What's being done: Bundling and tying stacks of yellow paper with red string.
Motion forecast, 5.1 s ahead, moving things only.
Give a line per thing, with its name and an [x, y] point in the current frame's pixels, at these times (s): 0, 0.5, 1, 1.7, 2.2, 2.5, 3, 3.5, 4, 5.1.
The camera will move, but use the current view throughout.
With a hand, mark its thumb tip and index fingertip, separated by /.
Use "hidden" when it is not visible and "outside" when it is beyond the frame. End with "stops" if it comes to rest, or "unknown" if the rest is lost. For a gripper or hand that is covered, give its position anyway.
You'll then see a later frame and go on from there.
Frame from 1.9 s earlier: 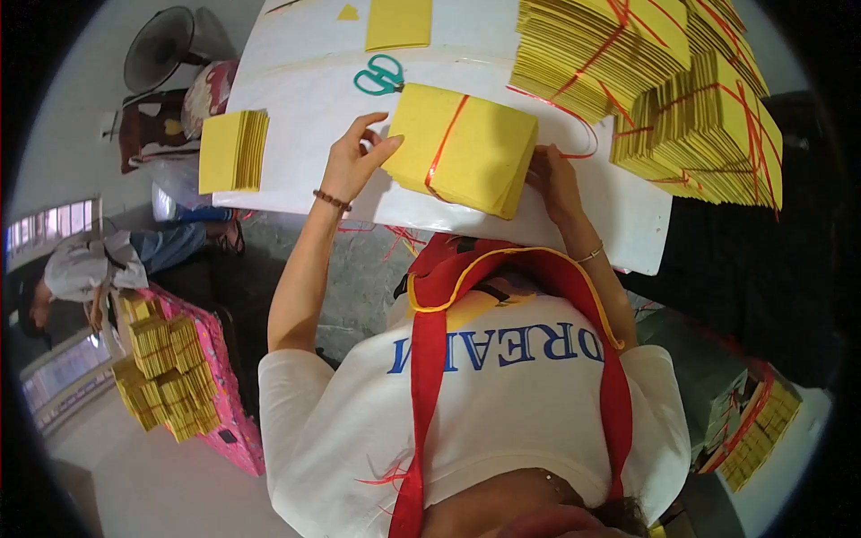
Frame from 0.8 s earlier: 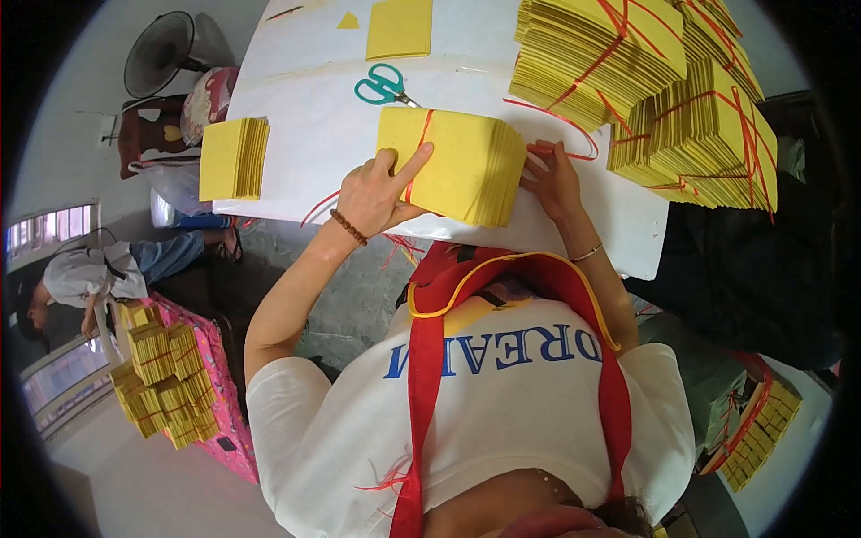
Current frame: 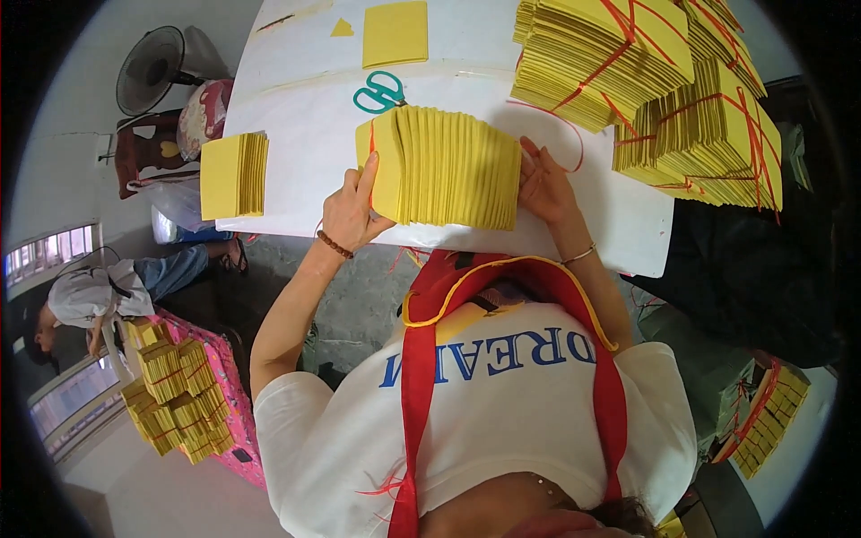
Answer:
thick bundle of yellow paper with red string: [439, 167] [460, 169] [474, 163] [466, 186] [461, 204] [461, 203] [459, 209] [489, 177] [497, 171] [487, 171]
red plastic string: [572, 130] [596, 182] [576, 150] [382, 194] [386, 228] [411, 245] [471, 145] [495, 120] [471, 93] [501, 149]
left hand: [399, 215]/[374, 153] [437, 217]/[436, 154] [459, 165]/[462, 132] [304, 184]/[303, 165] [342, 252]/[340, 252] [374, 298]/[377, 294] [406, 270]/[402, 269] [457, 165]/[465, 157] [488, 139]/[496, 118] [476, 122]/[495, 113]
right hand: [543, 148]/[517, 144] [563, 182]/[540, 180] [551, 157]/[529, 150] [482, 165]/[482, 177] [483, 170]/[479, 188] [494, 170]/[487, 188] [482, 183]/[480, 196] [495, 145]/[490, 163] [489, 129]/[486, 144] [502, 141]/[493, 133]

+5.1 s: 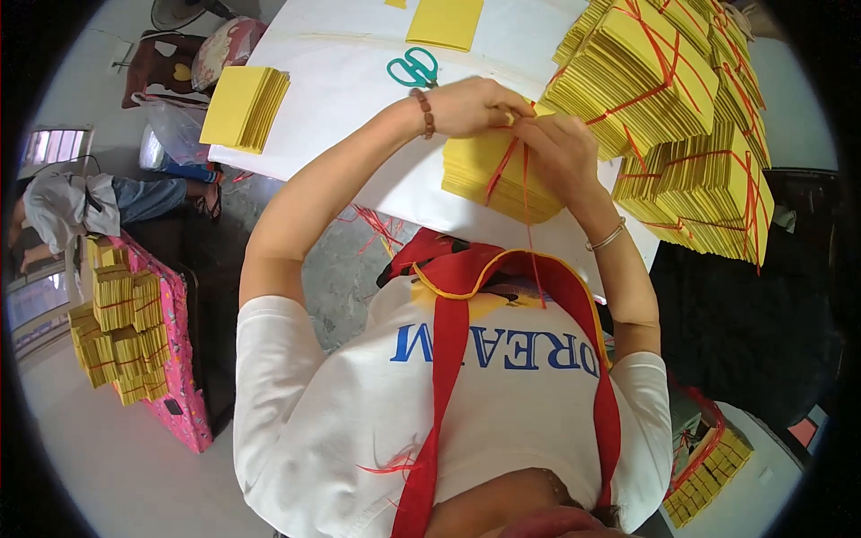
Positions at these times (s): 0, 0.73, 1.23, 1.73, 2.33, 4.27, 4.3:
red plastic string: [523, 145] [521, 127] [507, 139] [501, 96] [525, 125] [509, 130] [510, 130]
left hand: [508, 114]/[526, 112] [510, 108]/[500, 106] [482, 117]/[477, 115] [521, 138]/[531, 119] [492, 141]/[492, 134] [486, 109]/[489, 106] [484, 109]/[486, 105]
right hand: [526, 139]/[521, 129] [531, 140]/[541, 140] [522, 156]/[528, 153] [510, 140]/[506, 133] [513, 133]/[511, 134] [520, 148]/[526, 143] [519, 150]/[525, 146]

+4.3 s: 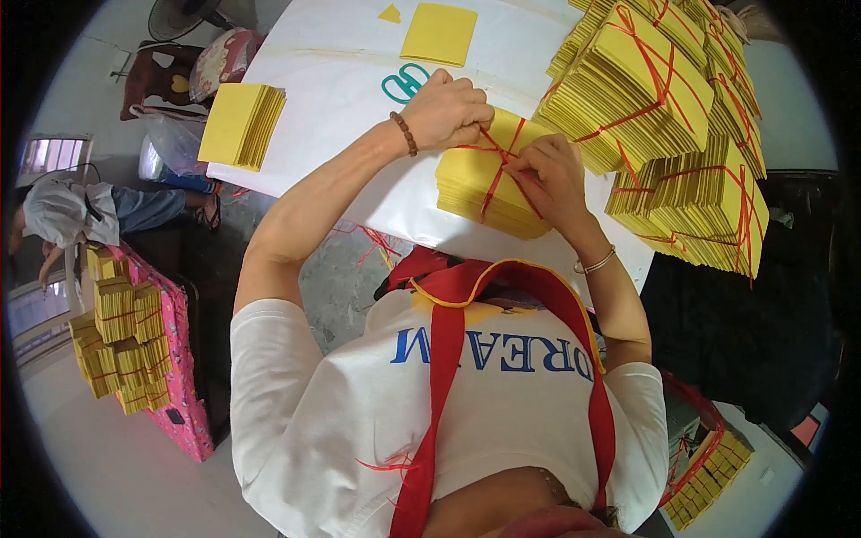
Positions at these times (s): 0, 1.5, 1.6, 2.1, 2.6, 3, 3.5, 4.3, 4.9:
thick bundle of yellow paper with red string: [498, 172] [495, 180] [492, 186] [489, 185] [488, 183] [481, 181] [490, 181] [503, 163] [508, 171]
red plastic string: [503, 151] [534, 128] [531, 135] [525, 132] [529, 134] [529, 137] [535, 141] [529, 108] [536, 122]
left hand: [478, 129]/[480, 125] [467, 121]/[464, 99] [476, 127]/[477, 105] [503, 123]/[488, 120] [518, 138]/[515, 115] [501, 140]/[504, 124] [528, 139]/[533, 126] [458, 143]/[460, 109] [473, 152]/[478, 123]
right hand: [512, 170]/[518, 167] [566, 160]/[550, 151] [572, 161]/[576, 148] [502, 249]/[515, 179] [502, 242]/[511, 184] unknown

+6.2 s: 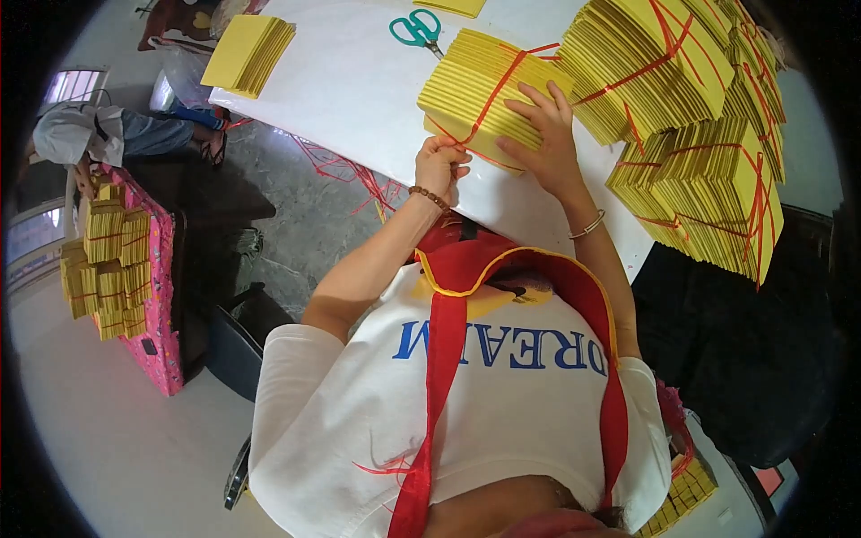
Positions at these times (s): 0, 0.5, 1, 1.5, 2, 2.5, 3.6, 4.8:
thick bundle of yellow paper with red string: [492, 100] [494, 97] [497, 98] [497, 122] [487, 130] [474, 110] outside outside
red plastic string: [465, 145] [463, 148] [535, 52] [540, 80] [483, 135] [465, 116] outside outside
left hand: [459, 151]/[450, 140] [459, 153]/[453, 145] [386, 110]/[394, 111] [426, 94]/[450, 87] [409, 90]/[442, 87] [413, 88]/[432, 83] outside outside
right hand: [502, 142]/[511, 105] [501, 142]/[512, 107] [562, 122]/[569, 93] [565, 150]/[560, 125] [576, 192]/[569, 153] [548, 145]/[537, 124] [509, 14]/[538, 13] [506, 190]/[533, 177]

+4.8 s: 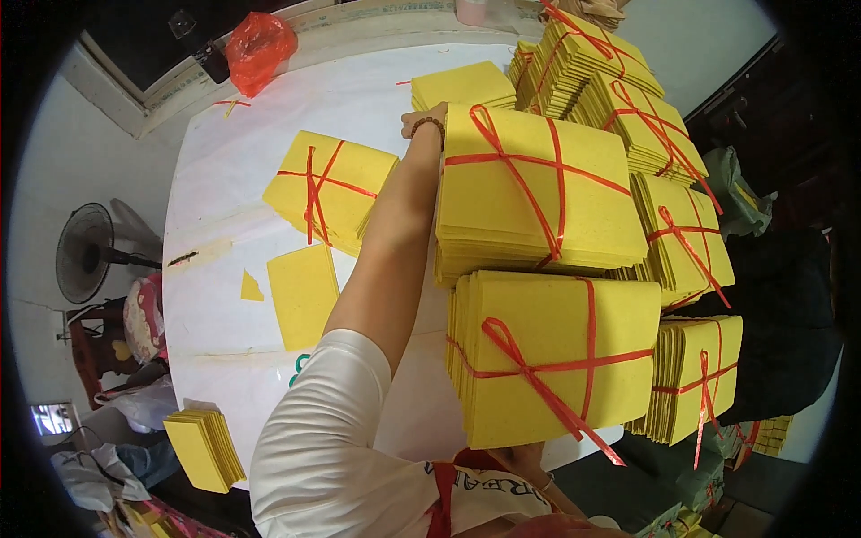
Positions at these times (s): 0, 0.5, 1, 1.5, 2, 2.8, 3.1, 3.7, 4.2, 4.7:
loose stack of yellow paper: [461, 87] [468, 87] [449, 48] [243, 281] [426, 460] [439, 440] [438, 452] [450, 435] [443, 456] [453, 481]
left hand: [448, 105]/[410, 123] [456, 108]/[427, 109] [428, 56]/[361, 45] [203, 335]/[212, 292] [397, 488]/[334, 441] [419, 459]/[396, 430] [410, 451]/[397, 433] [347, 497]/[365, 444] [436, 471]/[393, 438] [408, 509]/[351, 463]
right hand: [483, 450]/[496, 427] [486, 451]/[497, 429] [495, 442]/[499, 428] [493, 438]/[496, 427] [485, 500]/[490, 413] [465, 465]/[481, 408] [461, 465]/[486, 419] [488, 439]/[472, 422] [471, 451]/[460, 429] [482, 479]/[478, 447]

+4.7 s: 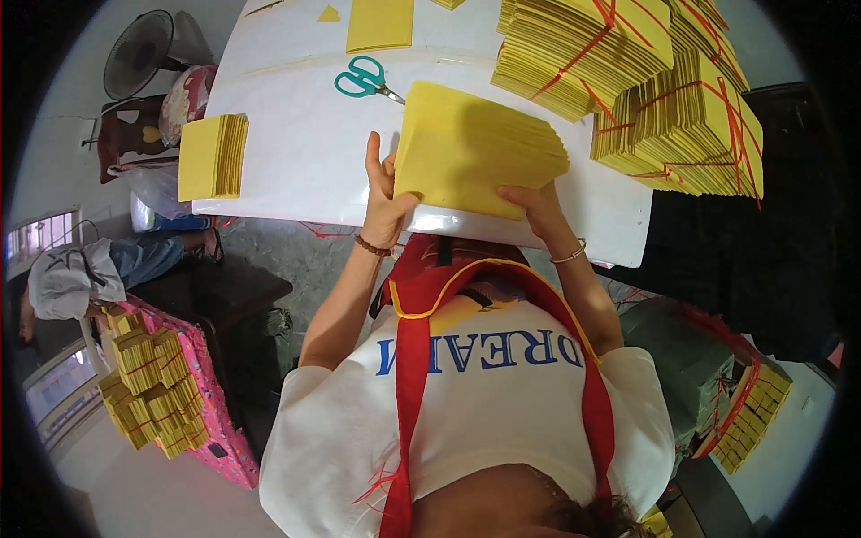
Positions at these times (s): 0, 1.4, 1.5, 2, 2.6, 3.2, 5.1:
loose stack of yellow paper: [478, 151] [451, 149] [450, 148] [452, 157] stops
loose stack of yellow paper: [211, 157] [211, 157] [220, 156] [226, 154] [248, 148] [330, 148] [457, 102]
left hand: [413, 191]/[369, 137] [244, 128]/[219, 129] [193, 141]/[172, 144] [210, 155]/[221, 150] [236, 152]/[239, 137] [328, 208]/[326, 164] [379, 82]/[413, 83]
right hand: [503, 189]/[507, 155] [503, 155]/[505, 147] [502, 157]/[511, 145] [510, 154]/[536, 137] [298, 177]/[328, 105] [331, 201]/[362, 121] [605, 99]/[544, 89]

